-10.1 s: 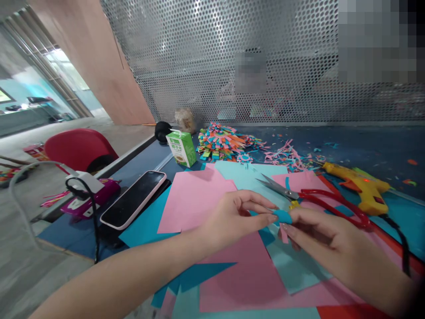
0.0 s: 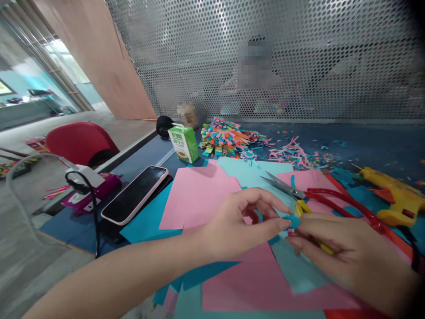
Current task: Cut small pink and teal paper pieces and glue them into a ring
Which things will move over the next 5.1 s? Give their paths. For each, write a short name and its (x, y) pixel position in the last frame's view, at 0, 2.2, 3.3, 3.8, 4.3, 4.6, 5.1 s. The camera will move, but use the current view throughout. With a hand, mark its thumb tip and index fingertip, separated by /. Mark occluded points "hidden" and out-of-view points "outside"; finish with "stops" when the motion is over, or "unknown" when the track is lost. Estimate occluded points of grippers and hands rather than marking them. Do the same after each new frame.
small teal paper circle with pink strip: (292, 223) (291, 221) (291, 234) (291, 229) (292, 230) (292, 233) (292, 236)
left hand: (294, 224)/(285, 216) (293, 220)/(281, 210) (287, 273)/(283, 270) (289, 233)/(291, 211) (288, 234)/(303, 214) (286, 232)/(295, 209) (289, 225)/(286, 198)
right hand: (287, 234)/(304, 254) (288, 231)/(287, 235) unknown

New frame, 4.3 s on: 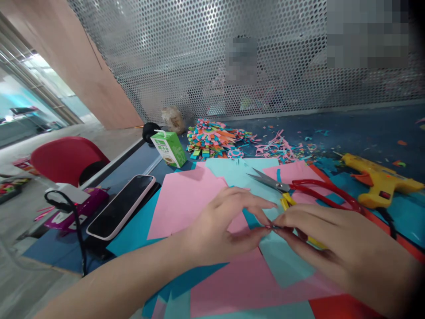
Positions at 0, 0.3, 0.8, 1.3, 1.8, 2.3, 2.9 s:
small teal paper circle with pink strip: (273, 227) (273, 230) (274, 233) (275, 236) (274, 235) (274, 237) (275, 227)
left hand: (268, 231)/(278, 210) (267, 230)/(273, 205) (269, 222)/(267, 195) (275, 231)/(270, 204) (277, 225)/(271, 203) (276, 230)/(270, 207) (269, 212)/(268, 197)
right hand: (284, 230)/(277, 236) (279, 227)/(280, 238) (274, 230)/(283, 242) (279, 234)/(284, 248) (278, 233)/(285, 246) (276, 234)/(284, 246) (271, 227)/(285, 238)

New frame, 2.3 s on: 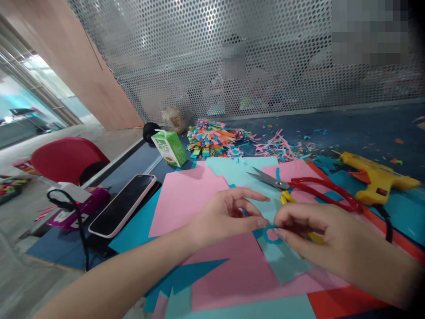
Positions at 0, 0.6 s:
small teal paper circle with pink strip: (272, 233) (274, 223)
left hand: (275, 226)/(269, 204) (268, 208)/(267, 194)

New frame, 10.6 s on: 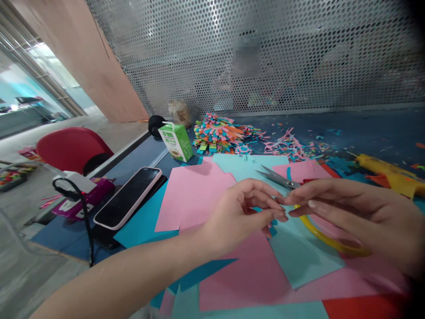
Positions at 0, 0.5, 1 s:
small teal paper circle with pink strip: (274, 225) (282, 228) (283, 212)
left hand: (291, 215)/(280, 200) (305, 222)/(284, 207) (277, 200)/(263, 194)

